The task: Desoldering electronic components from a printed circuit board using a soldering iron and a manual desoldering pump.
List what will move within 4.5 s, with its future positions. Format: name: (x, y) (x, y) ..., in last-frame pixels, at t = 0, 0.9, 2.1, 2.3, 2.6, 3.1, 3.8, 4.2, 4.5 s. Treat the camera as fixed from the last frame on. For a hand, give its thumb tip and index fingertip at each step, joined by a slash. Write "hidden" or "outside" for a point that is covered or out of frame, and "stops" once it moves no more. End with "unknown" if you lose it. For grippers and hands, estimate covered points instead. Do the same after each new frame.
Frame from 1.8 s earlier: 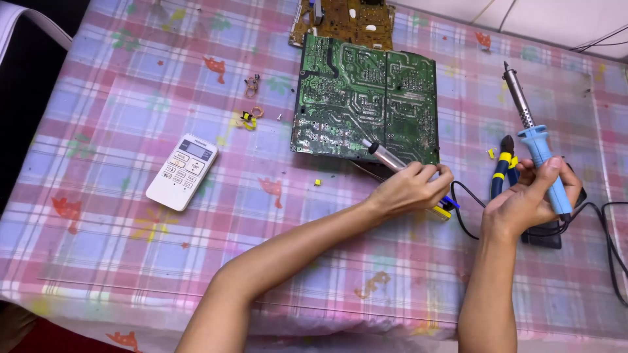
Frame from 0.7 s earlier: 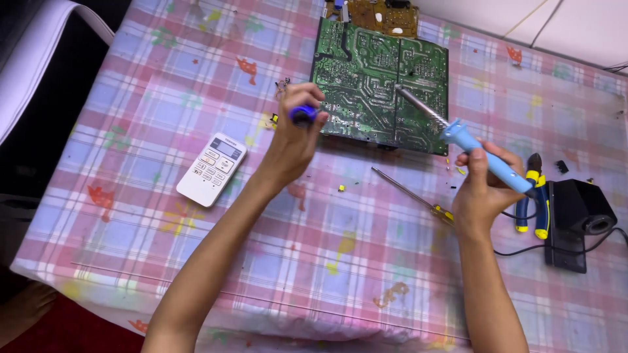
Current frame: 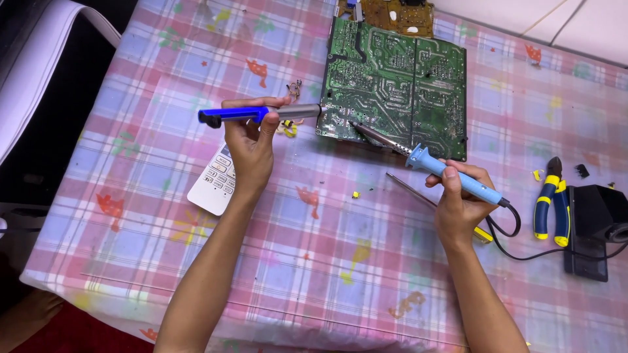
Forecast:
light blue soldering iron: (428, 163) (419, 169) (419, 173) (422, 173) (426, 144) (400, 80) (396, 79) stops
blue and silver desoldering pump: (267, 114) (250, 123) (275, 134) (274, 132) (280, 119) (272, 118) (274, 118) (282, 120) (292, 126)
left hand: (275, 110)/(259, 102) (242, 109)/(255, 122) (290, 132)/(277, 112) (291, 130)/(271, 128) (291, 123)/(272, 113) (285, 122)/(261, 113) (288, 123)/(268, 108) (300, 129)/(276, 111) (308, 134)/(287, 116)
right hand: (450, 167)/(450, 164) (434, 180)/(438, 181) (430, 185)/(433, 185) (434, 182)/(438, 183) (445, 142)/(447, 143) (406, 81)/(401, 74) (391, 86)/(403, 70) (388, 86)/(399, 72) (388, 89)/(397, 74)

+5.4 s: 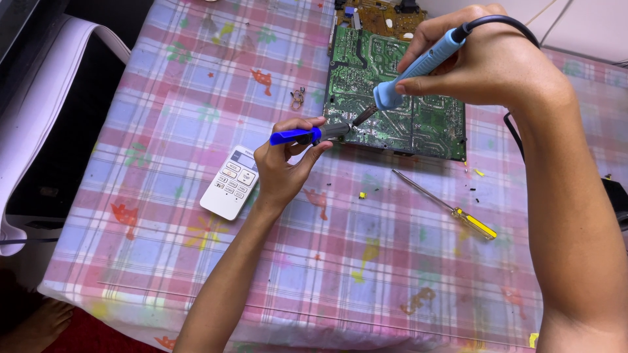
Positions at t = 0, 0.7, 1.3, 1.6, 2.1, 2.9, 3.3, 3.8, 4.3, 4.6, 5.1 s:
light blue soldering iron: (402, 84) (419, 89) (441, 100) (500, 84) (515, 112) (447, 114) (434, 119) stops
blue and silver desoldering pump: (314, 134) (314, 134) (323, 140) (336, 128) (362, 84) (251, 141) (255, 158) (252, 156) (254, 160) (254, 160) (262, 160)
left hand: (329, 145)/(308, 124) (329, 145)/(309, 124) (338, 152)/(322, 132) (354, 141)/(346, 119) (374, 110)/(373, 65) (248, 136)/(260, 141) (249, 160)/(265, 171) (253, 151)/(238, 146) (253, 157)/(240, 150) (244, 158)/(245, 146) (260, 168)/(234, 165)
right hand: (397, 90)/(406, 78) (421, 88)/(435, 80) (458, 93)/(466, 89) (528, 76)/(539, 83) (544, 105)/(553, 111) (476, 104)/(478, 109) (458, 107)/(461, 112) stops

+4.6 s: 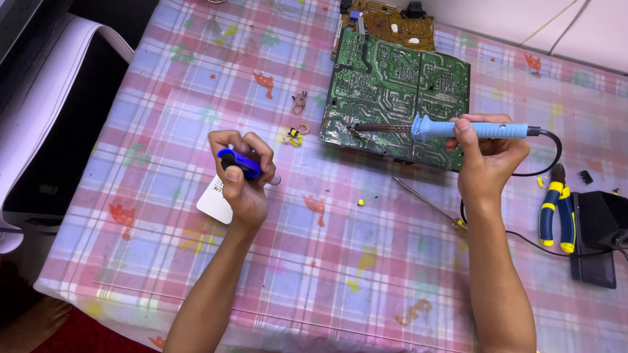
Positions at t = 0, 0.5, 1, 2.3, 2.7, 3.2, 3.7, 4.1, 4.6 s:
light blue soldering iron: (436, 128) (436, 129) (436, 128) (432, 132) (434, 130) (433, 130) (429, 112) (404, 87) (397, 85)
blue and silver desoldering pump: (248, 168) (258, 167) (247, 148) (273, 136) (274, 138) (276, 139) (281, 142) stops
left hand: (237, 167)/(241, 152) (255, 176)/(228, 172) (258, 142)/(227, 119) (287, 138)/(261, 130) (290, 140)/(268, 132) (292, 140)/(271, 128) (297, 144)/(277, 133) stops
right hand: (461, 117)/(463, 122) (461, 118)/(464, 121) (462, 118)/(463, 122) (456, 122)/(459, 127) (460, 121)/(462, 126) (459, 120)/(460, 126) (449, 94)/(455, 96) (407, 77)/(415, 72) (395, 81)/(405, 70)

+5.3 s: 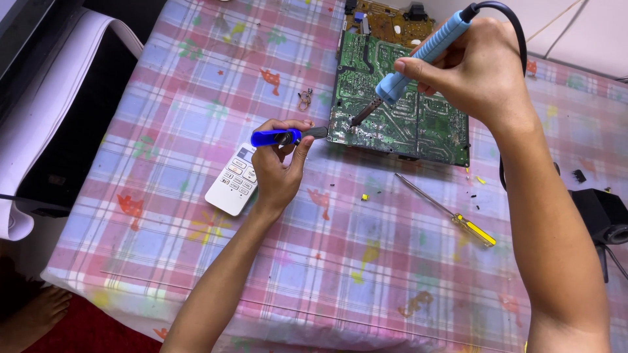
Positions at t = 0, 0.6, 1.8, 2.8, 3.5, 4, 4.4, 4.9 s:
light blue soldering iron: (402, 77) (408, 82) (416, 88) (459, 70) (512, 117) (448, 121) (436, 124) (437, 122)
blue and silver desoldering pump: (293, 136) (293, 135) (307, 139) (329, 142) (337, 80) (266, 137) (259, 159) (260, 164)
left hand: (309, 138)/(292, 126) (308, 135)/(295, 125) (322, 149)/(299, 132) (343, 152)/(330, 131) (351, 104)/(349, 73) (285, 141)/(282, 138) (261, 164)/(273, 171) (261, 166)/(247, 153)
right hand: (394, 61)/(418, 80) (406, 73)/(419, 72) (414, 77)/(428, 82) (477, 47)/(484, 55) (544, 104)/(545, 112) (470, 112)/(473, 113) (459, 113)/(461, 117) (459, 111)/(462, 114)

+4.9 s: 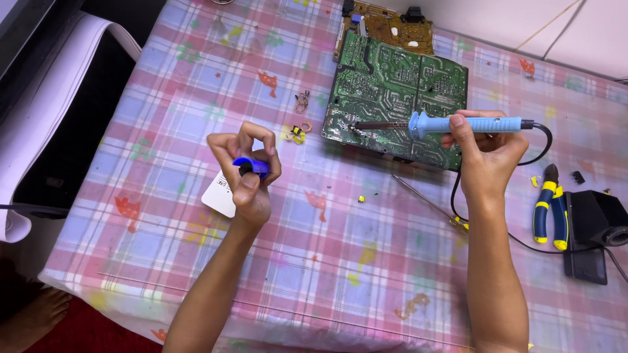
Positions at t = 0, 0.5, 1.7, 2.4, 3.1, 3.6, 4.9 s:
light blue soldering iron: (433, 125) (433, 125) (430, 126) (432, 126) (431, 121) (413, 102) (394, 91)
blue and silver desoldering pump: (253, 168) (285, 161) (262, 140) (256, 128) (286, 133) stops
left hand: (254, 170)/(241, 157) (287, 172)/(268, 160) (248, 124)/(239, 119) (269, 125)/(253, 111) (300, 137)/(284, 123) stops
right hand: (454, 114)/(457, 117) (453, 114)/(457, 118) (451, 114)/(455, 118) (454, 115)/(457, 120) (452, 111)/(456, 114) (417, 97)/(424, 89) (393, 91)/(403, 77)

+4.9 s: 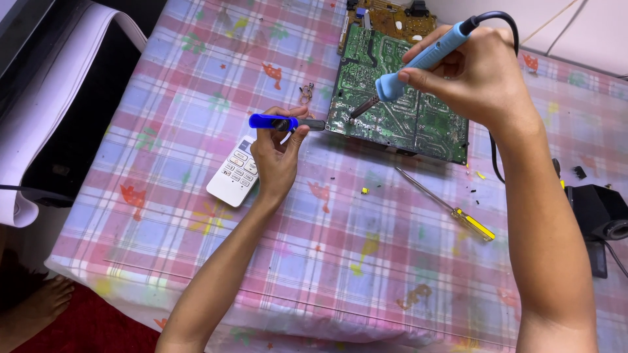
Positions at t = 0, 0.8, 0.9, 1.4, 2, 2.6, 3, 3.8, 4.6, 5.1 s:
light blue soldering iron: (400, 78) (395, 84) (394, 84) (397, 78) (401, 77) (397, 76) (396, 78) (399, 81) (404, 81) (432, 102)
left hand: (305, 126)/(289, 112) (306, 126)/(289, 112) (305, 126)/(289, 112) (306, 127)/(291, 113) (305, 127)/(290, 113) (307, 129)/(292, 115) (292, 121)/(276, 104) (306, 125)/(288, 108) stops
right hand: (399, 77)/(410, 64) (395, 92)/(403, 72) (393, 91)/(403, 73) (394, 80)/(413, 65) (396, 78)/(427, 67) (391, 77)/(416, 67) (392, 80)/(415, 64) (396, 78)/(418, 70) (400, 77)/(426, 75) (443, 89)/(455, 94)

